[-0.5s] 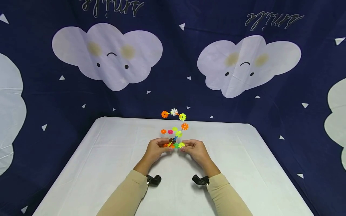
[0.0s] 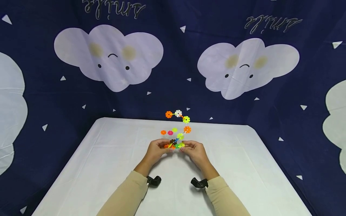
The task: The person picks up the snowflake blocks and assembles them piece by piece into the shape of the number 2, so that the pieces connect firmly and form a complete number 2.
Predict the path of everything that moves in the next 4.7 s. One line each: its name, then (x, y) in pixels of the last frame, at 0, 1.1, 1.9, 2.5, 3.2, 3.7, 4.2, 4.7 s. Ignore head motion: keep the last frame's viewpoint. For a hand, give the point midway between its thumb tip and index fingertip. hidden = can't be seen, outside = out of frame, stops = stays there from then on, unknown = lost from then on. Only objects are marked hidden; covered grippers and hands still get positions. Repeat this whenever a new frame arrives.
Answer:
multicolored snowflake block assembly: (180, 136) (162, 140) (162, 138) (161, 138) (161, 139) stops
yellow-green snowflake block: (175, 130) (175, 130) (175, 130) (175, 130) (175, 130) (180, 137) (180, 139) (178, 141)
right hand: (182, 146) (176, 145) (181, 138) (176, 130) (175, 130) (180, 137) (180, 139) (179, 142)

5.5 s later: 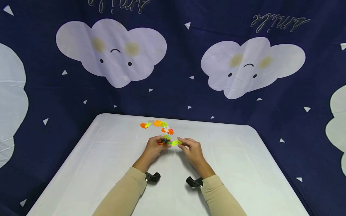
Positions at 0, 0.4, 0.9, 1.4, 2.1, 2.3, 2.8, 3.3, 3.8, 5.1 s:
multicolored snowflake block assembly: (167, 136) (168, 136) (159, 130) (154, 128) (154, 127) (155, 127) (155, 128) (158, 129) (161, 130) (170, 138)
yellow-green snowflake block: (178, 142) (178, 143) (173, 134) (169, 130) (168, 130) (168, 130) (169, 130) (171, 132) (174, 135) (176, 143)
pink snowflake block: (171, 131) (171, 131) (171, 131) (171, 131) (171, 131) (172, 130) (175, 130) (179, 135) (180, 135) (181, 143)
left hand: (170, 143) (170, 143) (166, 136) (162, 133) (161, 134) (161, 134) (162, 134) (164, 136) (166, 138) (169, 143)
right hand: (179, 142) (179, 143) (182, 140) (178, 141) (173, 131) (171, 130) (172, 130) (178, 136) (180, 137) (182, 144)

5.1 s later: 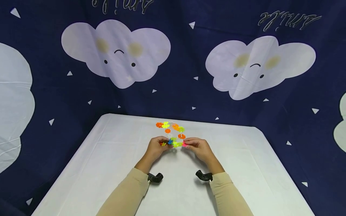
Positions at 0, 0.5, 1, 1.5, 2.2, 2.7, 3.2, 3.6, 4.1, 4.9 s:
multicolored snowflake block assembly: (174, 139) (175, 140) (175, 140) (173, 137) (158, 128) (157, 126) (158, 127) (160, 128) (164, 130) (169, 134)
yellow-green snowflake block: (180, 145) (180, 145) (181, 145) (181, 143) (171, 131) (171, 130) (171, 130) (173, 132) (176, 135) (179, 139)
pink snowflake block: (185, 145) (185, 145) (186, 145) (185, 143) (176, 128) (175, 128) (176, 128) (177, 129) (180, 133) (183, 139)
white snowflake block: hidden hidden hidden hidden hidden hidden hidden (180, 134) (186, 137) (188, 139)
left hand: (172, 144) (173, 145) (174, 145) (173, 143) (164, 134) (164, 134) (164, 134) (165, 135) (168, 138) (170, 141)
right hand: (186, 145) (186, 146) (187, 146) (187, 143) (180, 140) (171, 136) (171, 136) (181, 135) (189, 136) (190, 138)

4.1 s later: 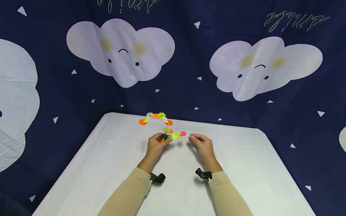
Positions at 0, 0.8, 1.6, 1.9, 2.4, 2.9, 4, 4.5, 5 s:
multicolored snowflake block assembly: (167, 130) (171, 134) (173, 137) (174, 139) (176, 140) (178, 142) (166, 130) (156, 126) (157, 126)
yellow-green snowflake block: (178, 135) (181, 139) (182, 141) (182, 143) hidden hidden (176, 134) (171, 129) (171, 128)
pink snowflake block: (183, 134) (186, 139) (187, 141) (187, 143) (187, 144) (188, 146) (180, 132) (176, 126) (176, 126)
white snowflake block: (189, 137) (191, 140) (191, 141) (191, 143) (191, 144) (193, 145) (185, 130) (180, 125) (181, 126)
left hand: (171, 138) (173, 141) (174, 143) (174, 143) (174, 144) (175, 146) (169, 137) (165, 133) (164, 132)
right hand: (192, 136) (193, 138) (193, 141) (193, 143) (193, 144) (194, 145) (189, 141) (177, 137) (171, 132)

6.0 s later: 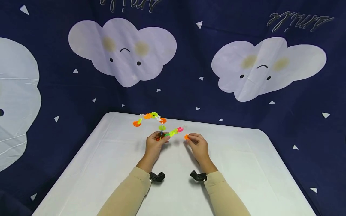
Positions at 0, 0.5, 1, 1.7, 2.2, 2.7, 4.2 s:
multicolored snowflake block assembly: (162, 128) (165, 129) (168, 131) (171, 133) (172, 134) (174, 136) (179, 134)
yellow-green snowflake block: (176, 131) (178, 135) (180, 137) (182, 140) (183, 141) (182, 143) (184, 145)
pink snowflake block: (180, 130) (183, 133) (185, 136) (187, 139) (187, 141) (187, 142) (189, 146)
white snowflake block: (184, 128) (188, 132) (190, 135) (191, 138) (192, 140) (192, 142) (193, 146)
orange snowflake block: (187, 137) (192, 138) (196, 137) (196, 138) (196, 140) (196, 142) (198, 148)
left hand: (168, 135) (171, 137) (173, 139) (174, 141) stops
right hand: (188, 138) (194, 139) (198, 137) (198, 138) (198, 140) (197, 142) (198, 147)

